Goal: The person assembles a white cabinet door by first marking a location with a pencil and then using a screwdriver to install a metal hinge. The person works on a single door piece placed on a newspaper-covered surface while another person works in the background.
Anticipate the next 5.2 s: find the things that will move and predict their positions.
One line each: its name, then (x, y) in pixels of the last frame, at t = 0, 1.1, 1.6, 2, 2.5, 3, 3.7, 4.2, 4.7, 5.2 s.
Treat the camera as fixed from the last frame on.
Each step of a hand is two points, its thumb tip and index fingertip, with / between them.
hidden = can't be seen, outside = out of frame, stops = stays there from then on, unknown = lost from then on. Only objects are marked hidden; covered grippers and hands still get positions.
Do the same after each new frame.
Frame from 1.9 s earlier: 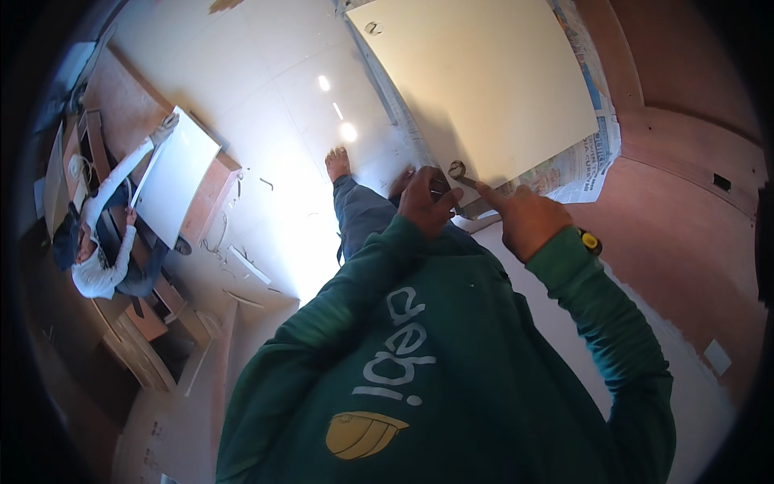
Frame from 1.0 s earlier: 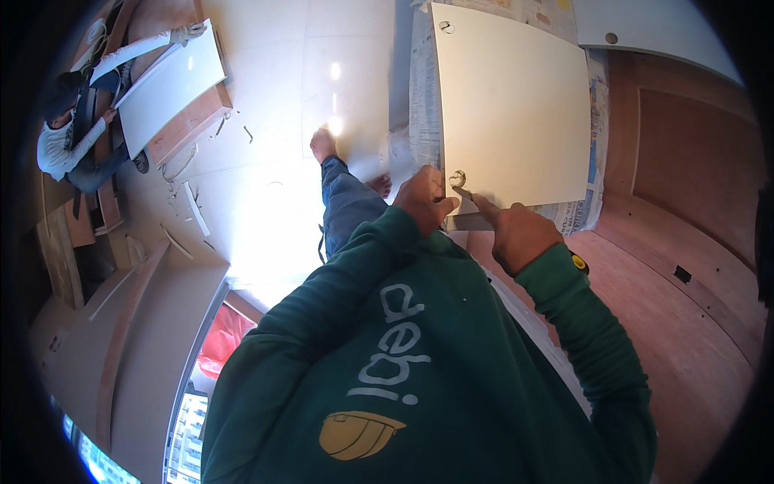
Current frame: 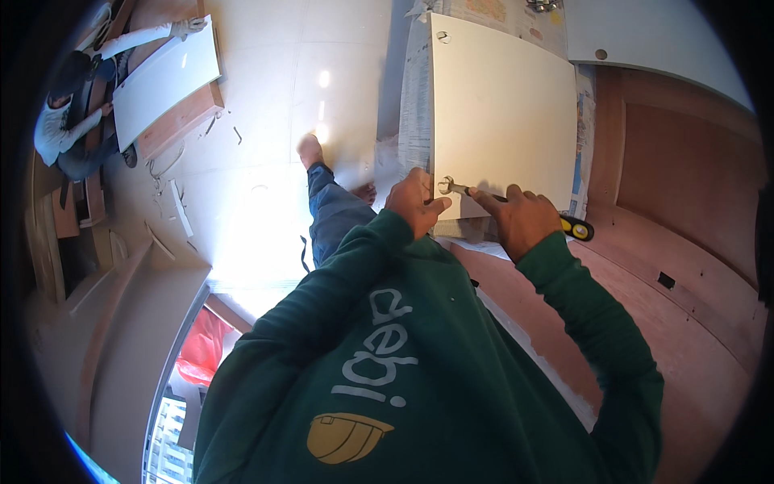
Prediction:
metal file with black and yellow handle: (520, 208) (518, 191) (515, 216) (518, 217) (510, 219) (502, 239) (493, 250) (460, 263) (455, 265) (446, 269)
left hand: (447, 202)/(426, 190) (445, 202)/(422, 189) (445, 199)/(420, 186) (444, 202)/(419, 190) (440, 202)/(420, 187) (439, 201)/(420, 183) (439, 209)/(420, 191) (429, 206)/(423, 197) (423, 198)/(422, 189) (424, 203)/(419, 198)
right hand: (499, 210)/(480, 191) (491, 197)/(474, 180) (493, 218)/(474, 194) (492, 212)/(485, 201) (486, 219)/(471, 192) (479, 231)/(474, 211) (476, 237)/(466, 205) (454, 241)/(454, 222) (448, 243)/(454, 221) (445, 245)/(450, 229)

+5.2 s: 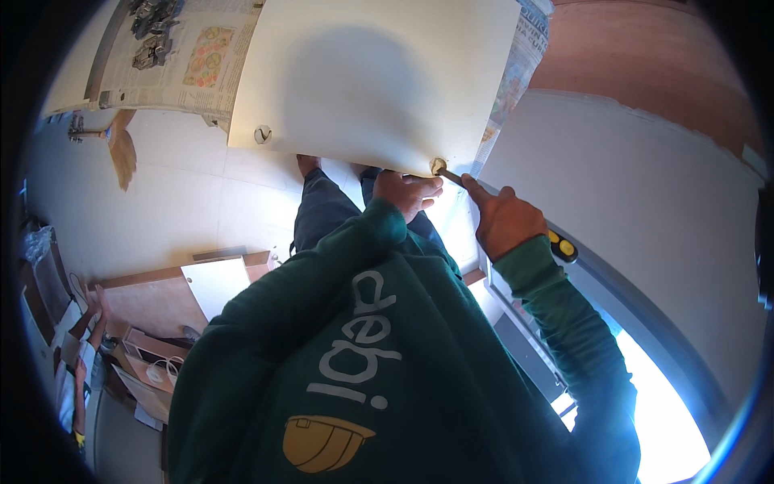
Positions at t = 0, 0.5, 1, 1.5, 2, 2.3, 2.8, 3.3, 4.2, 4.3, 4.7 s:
metal file with black and yellow handle: (507, 211) (506, 212) (505, 210) (478, 222) (457, 240) (433, 240) (431, 238) (428, 241) (414, 241) (415, 242) (424, 242)
left hand: (439, 179)/(431, 170) (439, 179)/(431, 172) (432, 174)/(428, 169) (427, 175)/(427, 174) (417, 175)/(418, 176) (412, 175)/(413, 176) (410, 176)/(413, 174) (411, 176)/(414, 178) (401, 170)/(407, 176) (401, 170)/(407, 177) (404, 177)/(409, 182)
right hand: (487, 198)/(475, 176) (487, 202)/(470, 172) (488, 204)/(471, 171) (459, 211)/(452, 181) (455, 214)/(442, 196) (445, 207)/(424, 194) (431, 206)/(425, 184) (443, 208)/(423, 191) (418, 211)/(412, 192) (420, 211)/(412, 193) (423, 219)/(414, 199)

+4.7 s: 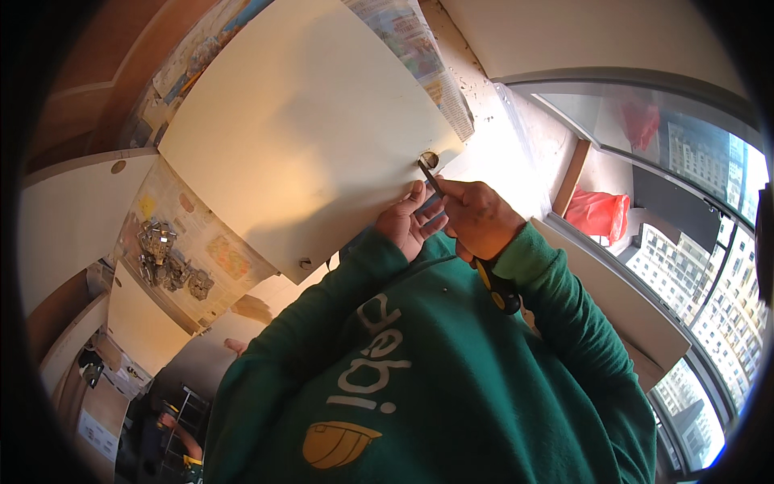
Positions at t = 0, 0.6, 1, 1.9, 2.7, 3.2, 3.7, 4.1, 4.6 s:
metal file with black and yellow handle: (466, 232) (474, 230) (467, 226) (476, 227) (498, 216) (471, 232) (480, 222) (478, 226) (497, 218)
right hand: (448, 220)/(432, 206) (451, 220)/(452, 201) (451, 216)/(437, 192) (457, 220)/(446, 186) (477, 206)/(454, 176) (454, 215)/(446, 204) (458, 205)/(444, 180) (460, 218)/(454, 203) (474, 204)/(456, 179)

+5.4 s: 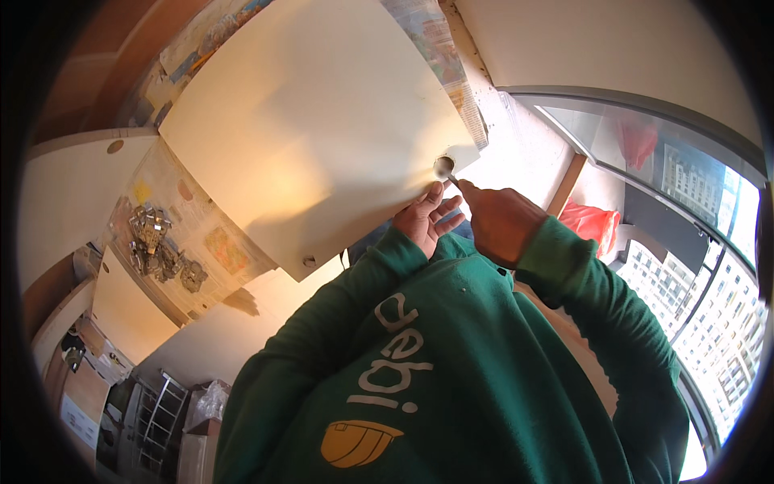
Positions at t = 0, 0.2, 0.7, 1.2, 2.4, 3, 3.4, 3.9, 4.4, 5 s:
metal file with black and yellow handle: (498, 230) (494, 227) (500, 229) (499, 228) (518, 211) (516, 186) (516, 195) (523, 182) (518, 168) (518, 161)
left hand: (439, 183)/(444, 180) (439, 184)/(443, 181) (439, 187)/(442, 183) (441, 184)/(443, 180) (440, 180)/(444, 176) (436, 176)/(444, 169) (440, 175)/(441, 168) (441, 173)/(440, 162) stops
right hand: (477, 228)/(472, 210) (475, 227)/(471, 206) (484, 231)/(473, 196) (482, 218)/(467, 192) (506, 220)/(485, 175) (496, 188)/(466, 162) (502, 201)/(476, 171) (512, 186)/(471, 157) (507, 182)/(468, 158) (513, 190)/(473, 158)

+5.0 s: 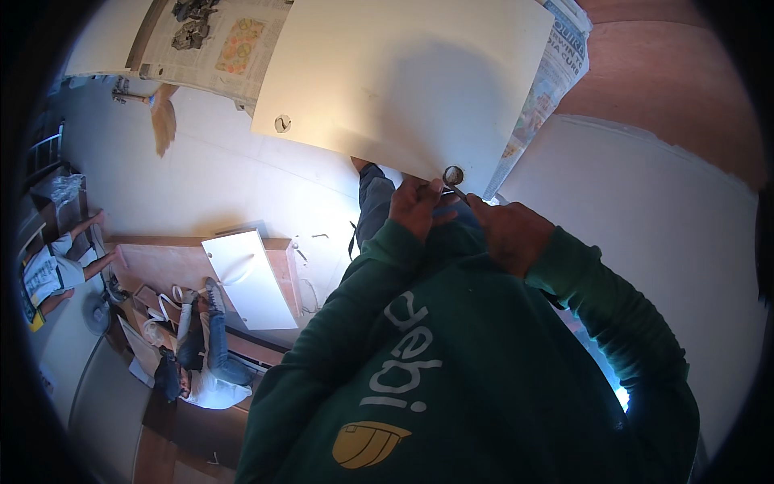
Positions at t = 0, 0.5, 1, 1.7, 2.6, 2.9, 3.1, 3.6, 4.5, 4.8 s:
metal file with black and yellow handle: (507, 231) (512, 223) (508, 234) (510, 232) (513, 226) (518, 223) (513, 227) (512, 223) (555, 222) (553, 230)
left hand: (439, 182)/(442, 175) (440, 180)/(443, 175) (441, 182)/(441, 172) (440, 179)/(445, 175) (439, 181)/(444, 175) (438, 178)/(446, 177) (439, 178)/(445, 174) (438, 179)/(444, 176) (423, 195)/(433, 165) (430, 190)/(450, 170)
right hand: (483, 246)/(477, 198) (499, 230)/(484, 188) (494, 237)/(476, 192) (496, 240)/(481, 191) (498, 228)/(483, 182) (495, 230)/(484, 182) (502, 230)/(482, 188) (493, 231)/(487, 187) (549, 225)/(543, 200) (547, 231)/(546, 205)

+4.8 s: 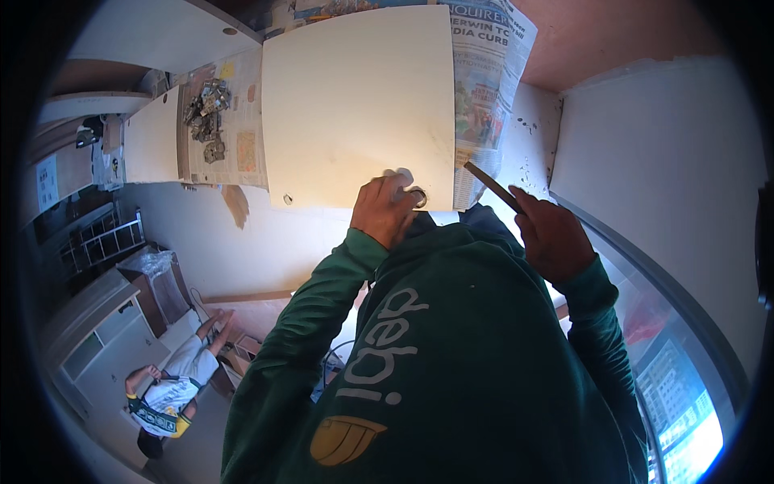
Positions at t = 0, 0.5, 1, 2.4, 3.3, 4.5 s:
metal file with black and yellow handle: (531, 217) (477, 252) (459, 227) (473, 177) (456, 154) (388, 140)
left hand: (412, 216)/(418, 194) (414, 211)/(398, 192) (414, 206)/(402, 198) (418, 197)/(405, 189) (416, 198)/(402, 190) (422, 201)/(409, 192)
right hand: (521, 220)/(516, 193) (471, 255)/(470, 242) (423, 226)/(430, 218) (449, 180)/(450, 169) (435, 177)/(440, 172) (399, 170)/(402, 165)

